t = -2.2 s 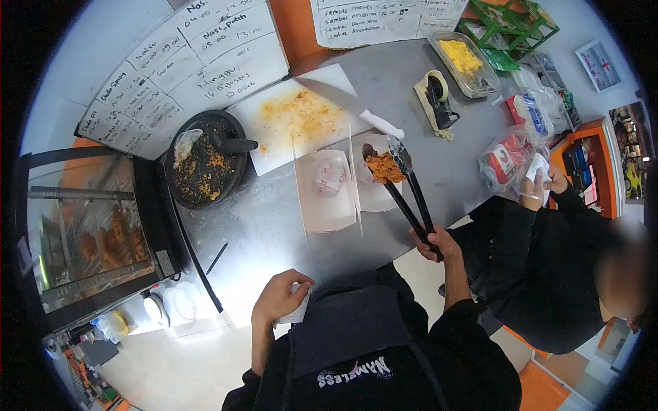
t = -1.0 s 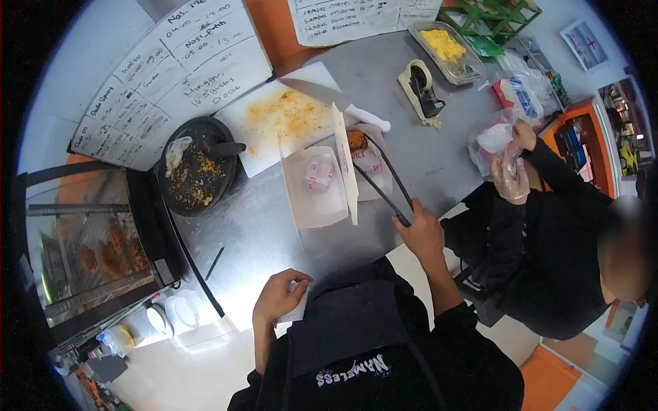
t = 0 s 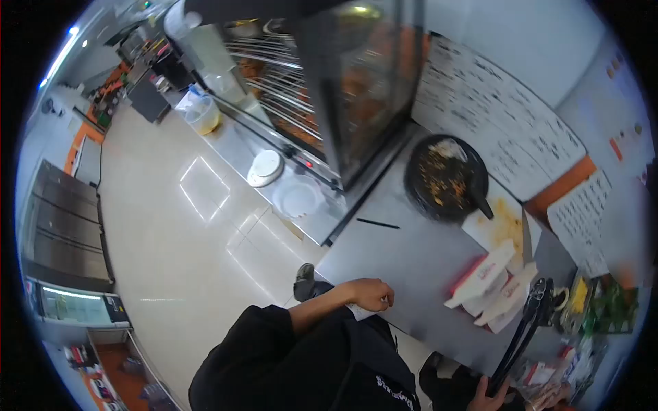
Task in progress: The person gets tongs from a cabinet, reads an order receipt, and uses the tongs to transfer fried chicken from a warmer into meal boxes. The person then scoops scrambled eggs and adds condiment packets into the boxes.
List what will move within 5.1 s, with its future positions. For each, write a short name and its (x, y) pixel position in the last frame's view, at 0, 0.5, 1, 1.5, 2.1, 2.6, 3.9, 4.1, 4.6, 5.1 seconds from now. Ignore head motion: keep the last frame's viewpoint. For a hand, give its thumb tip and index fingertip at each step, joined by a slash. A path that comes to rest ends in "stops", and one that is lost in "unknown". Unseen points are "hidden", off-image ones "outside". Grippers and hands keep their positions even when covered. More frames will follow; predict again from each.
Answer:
black kitchen tongs: (521, 334) (333, 164) (341, 126) (323, 121) (346, 128) (303, 227) (472, 305) (467, 307) (455, 305) (458, 316)
round fried chicken piece: hidden (367, 86) (367, 86) (367, 86) (356, 92) (318, 164) (489, 278) (488, 282) (470, 276) (474, 281)
red and white paper meal box: (480, 282) (480, 282) (480, 282) (480, 282) (480, 282) (480, 282) (478, 279) (471, 277) (452, 272) (451, 273)
white paper receipt: (363, 310) (288, 283) (234, 257) (226, 230) (219, 201) (223, 201) (389, 280) stops
left hand: (383, 306)/(388, 303) (219, 240)/(227, 236) (226, 237)/(233, 234) (214, 184)/(223, 183) (213, 181)/(221, 180) (226, 191)/(231, 194) (466, 292)/(452, 276) (450, 279)/(447, 260) (433, 268)/(433, 254) (431, 268)/(428, 251)
right hand: (486, 373)/(503, 370) (263, 201)/(291, 188) (263, 139)/(296, 120) (243, 122)/(268, 106) (267, 134)/(285, 116) (225, 230)/(239, 225) (472, 338)/(485, 338) (464, 338)/(478, 339) (453, 337)/(470, 334) (452, 349)/(471, 346)

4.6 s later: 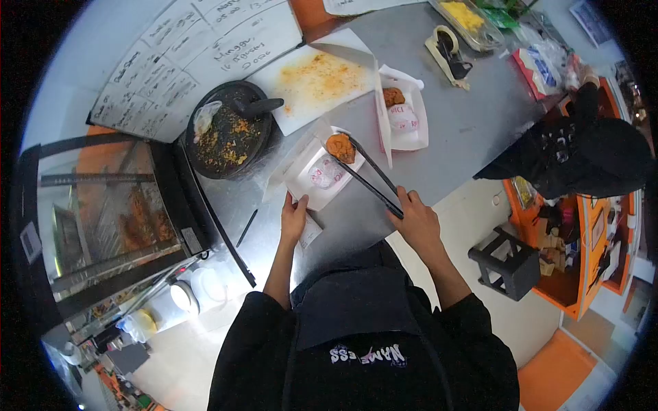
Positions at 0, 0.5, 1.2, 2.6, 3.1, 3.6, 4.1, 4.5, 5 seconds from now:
black kitchen tongs: (368, 177) (379, 182) (398, 187) (222, 188) (236, 182) stops
round fried chicken piece: (340, 148) (345, 150) (349, 158) stops
white paper receipt: (311, 230) (311, 230) (311, 230) (250, 293) (312, 287) (356, 248) (377, 211) (373, 215) (386, 221)
left hand: (305, 196)/(295, 185) (304, 197)/(291, 187) (304, 209)/(292, 199) (232, 307)/(215, 289) (300, 314)/(295, 282) (332, 279)/(332, 260) (320, 246)/(322, 238) (319, 249)/(318, 241) (336, 245)/(337, 237)
right hand: (390, 215)/(401, 189) (400, 226)/(413, 200) (403, 242)/(418, 220) (220, 237)/(232, 218) (317, 292)/(308, 280) (388, 239)/(393, 228) (444, 198)/(444, 190) (443, 205)/(443, 197) (457, 223)/(455, 213)

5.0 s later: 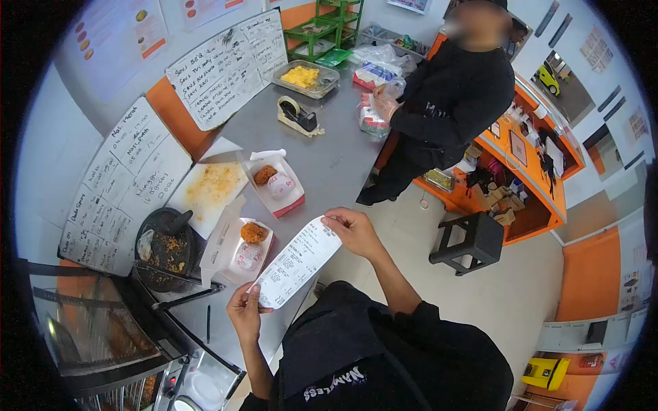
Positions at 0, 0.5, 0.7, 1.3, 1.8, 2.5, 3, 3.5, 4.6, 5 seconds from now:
white paper receipt: (297, 262) (298, 263) (296, 264) (297, 263) (296, 263) (297, 264) (296, 265) (297, 264) (257, 240) (246, 244)
left hand: (255, 287)/(255, 283) (255, 285)/(256, 281) (255, 285)/(256, 282) (254, 282)/(256, 281) (254, 282)/(256, 283) (254, 283)/(256, 283) (251, 285)/(255, 285) (252, 287)/(255, 287) (253, 308)/(240, 296) (251, 310)/(240, 305)
right hand: (325, 222)/(323, 217) (326, 222)/(325, 218) (324, 222)/(323, 218) (326, 222)/(325, 219) (326, 223)/(328, 221) (327, 224)/(329, 222) (325, 225)/(327, 223) (323, 222)/(324, 221) (243, 177)/(244, 172) (229, 181)/(229, 175)

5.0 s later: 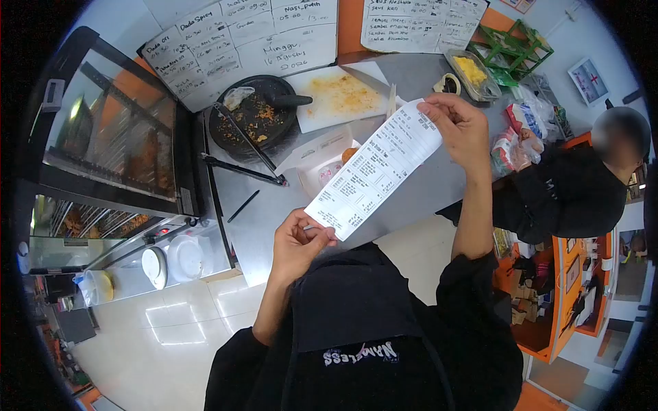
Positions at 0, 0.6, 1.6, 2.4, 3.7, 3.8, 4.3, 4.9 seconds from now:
white paper receipt: (374, 170) (380, 168) (402, 113) (383, 114) (379, 111) (379, 111) (374, 110) (373, 143)
left hand: (328, 232)/(322, 219) (342, 228)/(347, 194) (402, 143)/(404, 128) (380, 157)/(385, 121) (377, 157)/(380, 116) (377, 156)/(379, 115) (370, 161)/(374, 115) (369, 171)/(372, 122)
right hand: (423, 108)/(424, 103) (405, 114)/(404, 111) (399, 166)/(403, 137) (387, 178)/(388, 153) (378, 181)/(382, 150) (378, 181)/(382, 150) (390, 181)/(395, 147) (393, 175)/(395, 163)

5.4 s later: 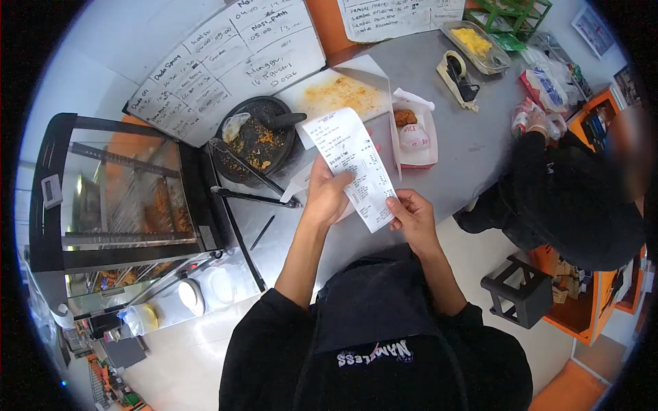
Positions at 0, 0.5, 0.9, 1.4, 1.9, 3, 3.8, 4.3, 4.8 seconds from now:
black kitchen tongs: (255, 185) (255, 185) (255, 185) (250, 185) (253, 193) (393, 222) (373, 197) (386, 198) (304, 243)
round fried chicken piece: hidden hidden (358, 169) (358, 169) (358, 169) (358, 169) (347, 169) (354, 166) (261, 214)
white paper receipt: (354, 167) (344, 169) (312, 225) (244, 292) (250, 258) (280, 258) (278, 258) (278, 259) (277, 271)
left hand: (356, 181)/(353, 132) (338, 171)/(326, 127) (292, 215)/(284, 198) (242, 297)/(235, 287) (246, 264)/(246, 254) (269, 245)/(272, 240) (269, 248)/(272, 247) (269, 249)/(272, 243) (264, 264)/(269, 258)
right hand: (389, 199)/(387, 198) (386, 202)/(384, 200) (354, 252)/(356, 249) (262, 197)/(250, 175) (261, 211)/(255, 187) (381, 278)/(395, 267) (378, 222)/(403, 226) (397, 229)/(414, 217) (330, 299)/(336, 289)

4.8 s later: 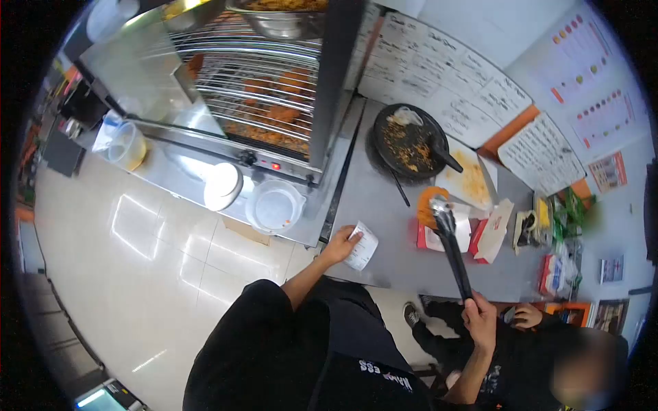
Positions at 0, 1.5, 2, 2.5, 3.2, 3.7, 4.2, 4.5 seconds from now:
black kitchen tongs: (453, 253) (393, 285) (464, 283) (484, 273) (399, 265) (247, 115) (271, 112) (267, 164)
round fried chicken piece: (432, 208) (273, 78) stops
white paper receipt: (361, 247) (265, 199) (314, 205) (364, 206) (293, 223) (238, 233) (242, 237) (266, 240)
left hand: (360, 233)/(359, 231) (253, 182)/(265, 185) (304, 184)/(315, 188) (353, 188)/(361, 191) (284, 208)/(293, 210) (226, 221)/(235, 222) (231, 221)/(240, 221) (255, 226)/(265, 225)
right hand: (468, 298)/(463, 295) (381, 328)/(372, 316) (445, 310)/(437, 316) (469, 297)/(467, 303) (386, 333)/(410, 312) (261, 154)/(299, 140) (280, 152)/(302, 154) (283, 216)/(302, 200)

